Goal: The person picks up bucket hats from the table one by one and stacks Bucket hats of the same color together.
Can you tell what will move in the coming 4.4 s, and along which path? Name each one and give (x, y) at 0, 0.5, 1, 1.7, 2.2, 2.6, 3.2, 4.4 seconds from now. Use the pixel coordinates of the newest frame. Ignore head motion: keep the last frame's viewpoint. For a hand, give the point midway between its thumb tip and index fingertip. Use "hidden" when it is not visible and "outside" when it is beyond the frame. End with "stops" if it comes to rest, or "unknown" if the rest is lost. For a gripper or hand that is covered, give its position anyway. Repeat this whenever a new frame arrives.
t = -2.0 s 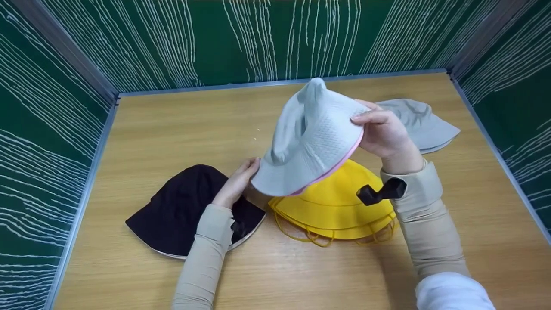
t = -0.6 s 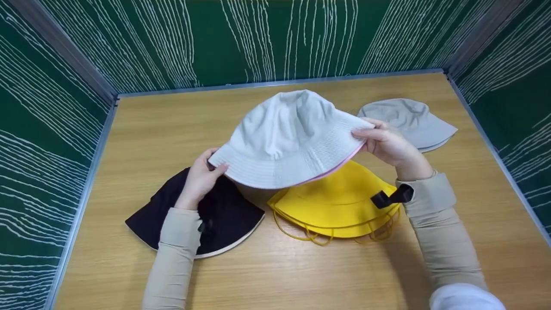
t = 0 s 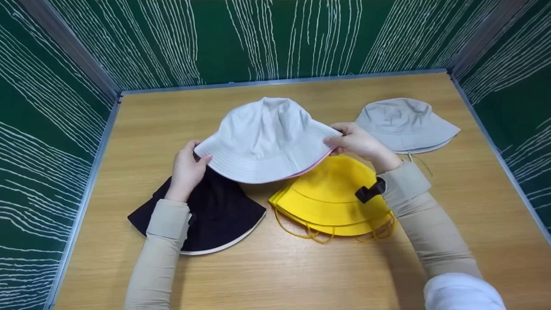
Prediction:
left hand: (219, 149) (217, 143) (220, 140) (220, 142) (220, 144) (219, 145) (221, 144) (295, 189)
right hand: (333, 138) (322, 138) (320, 137) (325, 140) (327, 143) (328, 145) (331, 138) (350, 159)

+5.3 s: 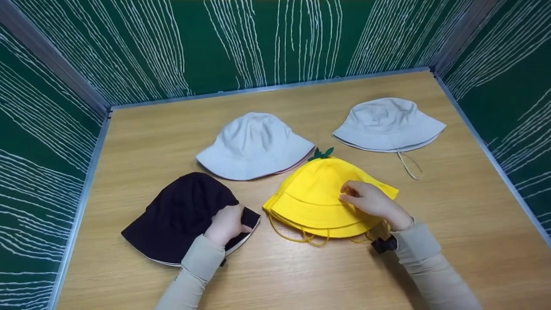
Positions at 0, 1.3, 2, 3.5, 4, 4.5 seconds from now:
off-white bucket hat with chin cord: (388, 125) (388, 125) (388, 125) (387, 122) (388, 122) (396, 111)
right hand: (352, 194) (425, 140) (422, 140) (416, 138) (422, 131) (428, 119)

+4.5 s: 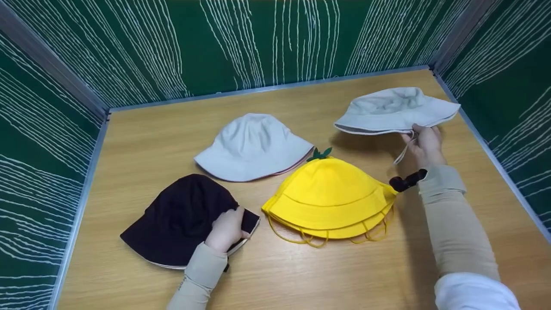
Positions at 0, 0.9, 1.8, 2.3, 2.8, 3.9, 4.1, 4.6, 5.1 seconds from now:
off-white bucket hat with chin cord: (394, 111) (359, 119) (316, 149) (309, 162) (297, 172) (294, 192) (290, 189) (274, 169) (261, 142)
left hand: (258, 222) (268, 194) (297, 176) (296, 176) (295, 178) (280, 194) (272, 194) (246, 175) (221, 150)
right hand: (427, 118) (399, 120) (358, 147) (357, 156) (359, 158) (339, 174) (342, 173) (335, 157) (323, 138)

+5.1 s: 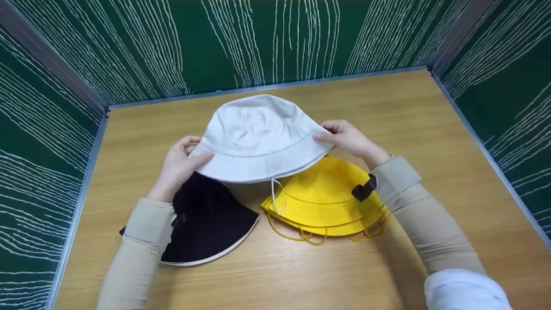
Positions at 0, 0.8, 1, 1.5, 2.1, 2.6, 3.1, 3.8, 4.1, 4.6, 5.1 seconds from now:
off-white bucket hat with chin cord: (261, 139) (249, 133) (249, 134) (250, 139) (251, 142) stops
left hand: (221, 147) (209, 135) (210, 137) (212, 145) (212, 144) (214, 152) (214, 155) (214, 146) (228, 143) (260, 154) (278, 176)
right hand: (323, 136) (309, 127) (307, 128) (306, 132) (310, 137) (312, 140) (315, 143) (320, 143) (318, 135) (324, 143) (330, 162)

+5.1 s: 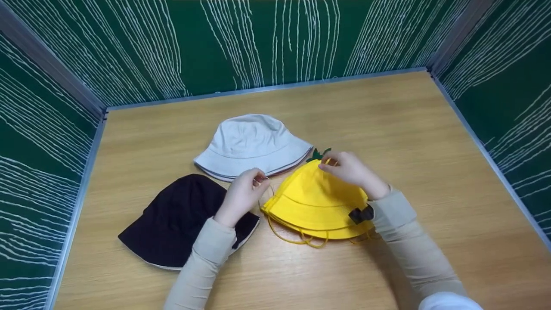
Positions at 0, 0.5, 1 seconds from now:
left hand: (278, 179) (292, 198) (290, 207)
right hand: (331, 164) (341, 185) (339, 194)

